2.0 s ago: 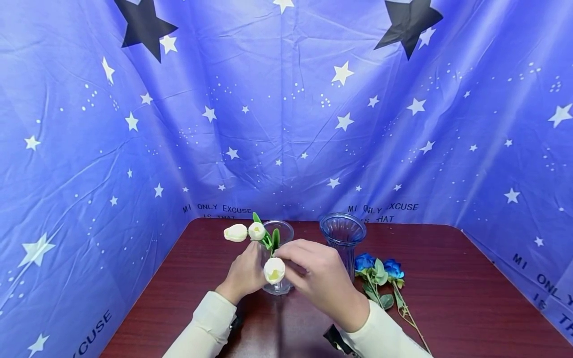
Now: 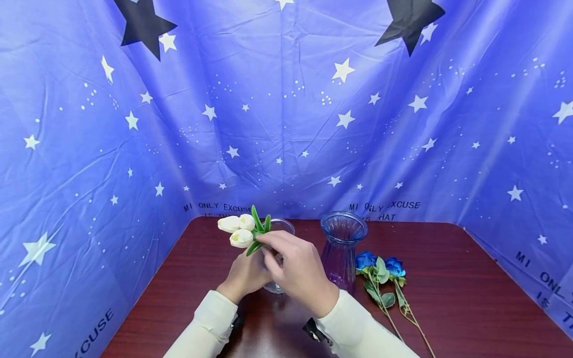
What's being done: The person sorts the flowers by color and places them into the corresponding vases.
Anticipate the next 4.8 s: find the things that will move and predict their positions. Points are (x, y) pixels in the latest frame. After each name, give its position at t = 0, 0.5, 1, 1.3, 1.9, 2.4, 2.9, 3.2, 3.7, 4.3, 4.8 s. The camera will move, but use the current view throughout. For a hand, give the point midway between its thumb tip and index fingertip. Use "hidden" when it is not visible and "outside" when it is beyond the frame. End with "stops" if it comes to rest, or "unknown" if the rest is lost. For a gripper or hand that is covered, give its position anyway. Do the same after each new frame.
white tulip: (243, 239) (259, 231) stops
left hand: (284, 256) (286, 255) (282, 258) (267, 273) (299, 293) (332, 268) (346, 254) stops
right hand: (266, 244) (281, 245) (298, 259) (312, 262) (350, 247) (379, 236) (382, 246) (383, 253) (382, 269) (381, 278) (382, 279)

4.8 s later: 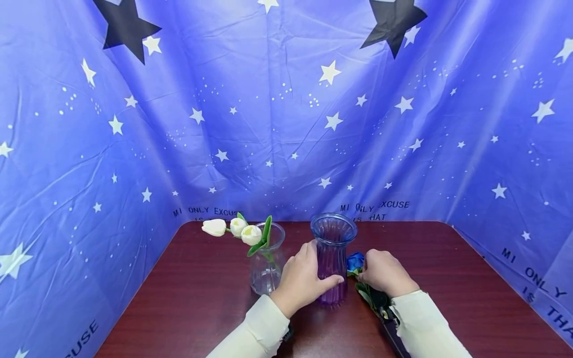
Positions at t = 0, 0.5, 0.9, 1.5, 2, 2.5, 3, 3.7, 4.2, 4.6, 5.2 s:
blue rose: (356, 266) (357, 267) (357, 267) (357, 266) (358, 261) (362, 250) (367, 238) (379, 222) (393, 210) (409, 202) (443, 195)
right hand: (373, 280) (373, 280) (373, 281) (375, 279) (376, 276) (380, 266) (384, 258) (390, 241) (402, 233) (414, 224) (440, 215)

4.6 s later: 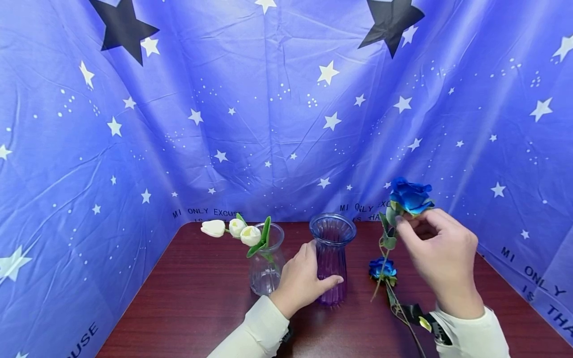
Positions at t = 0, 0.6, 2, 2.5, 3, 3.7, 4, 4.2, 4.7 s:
blue rose: (406, 201) (439, 195) hidden (506, 201) (486, 200) (454, 198) (434, 195) (427, 193) (413, 192)
right hand: (413, 224) (438, 215) unknown

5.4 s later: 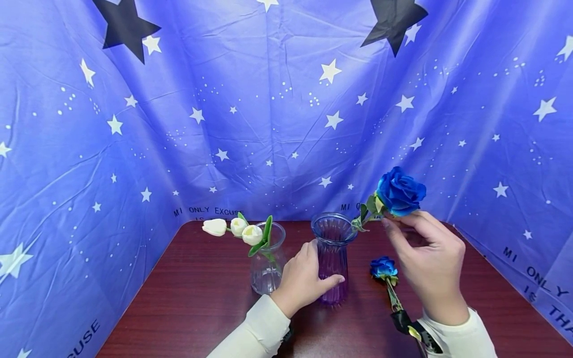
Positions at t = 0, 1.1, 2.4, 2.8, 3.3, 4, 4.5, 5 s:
blue rose: (397, 195) (364, 198) (334, 211) (329, 214) (325, 218) stops
right hand: (394, 221) (368, 228) (350, 240) (345, 243) (342, 248) (343, 248) (348, 243) (358, 237)

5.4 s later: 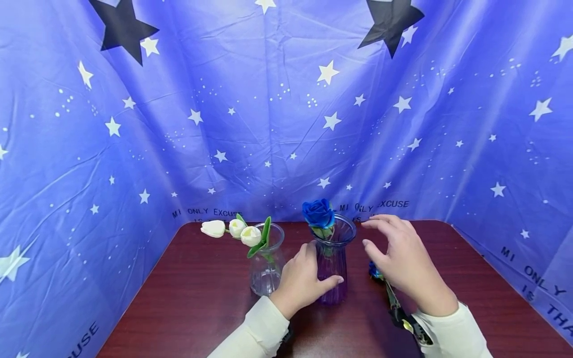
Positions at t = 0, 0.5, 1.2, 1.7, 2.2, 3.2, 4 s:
right hand: (372, 235) (384, 237) (385, 249) (386, 254) (387, 256) (388, 265) (390, 271)

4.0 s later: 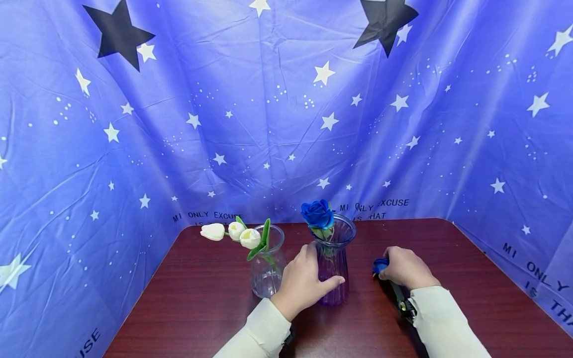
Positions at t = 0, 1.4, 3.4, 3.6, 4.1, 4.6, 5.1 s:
blue rose: (381, 267) (384, 259) (394, 226) (398, 223) (402, 219) (405, 215) (407, 214)
right hand: (391, 271) (394, 262) (397, 221) (400, 217) (404, 213) (410, 208) (410, 207)

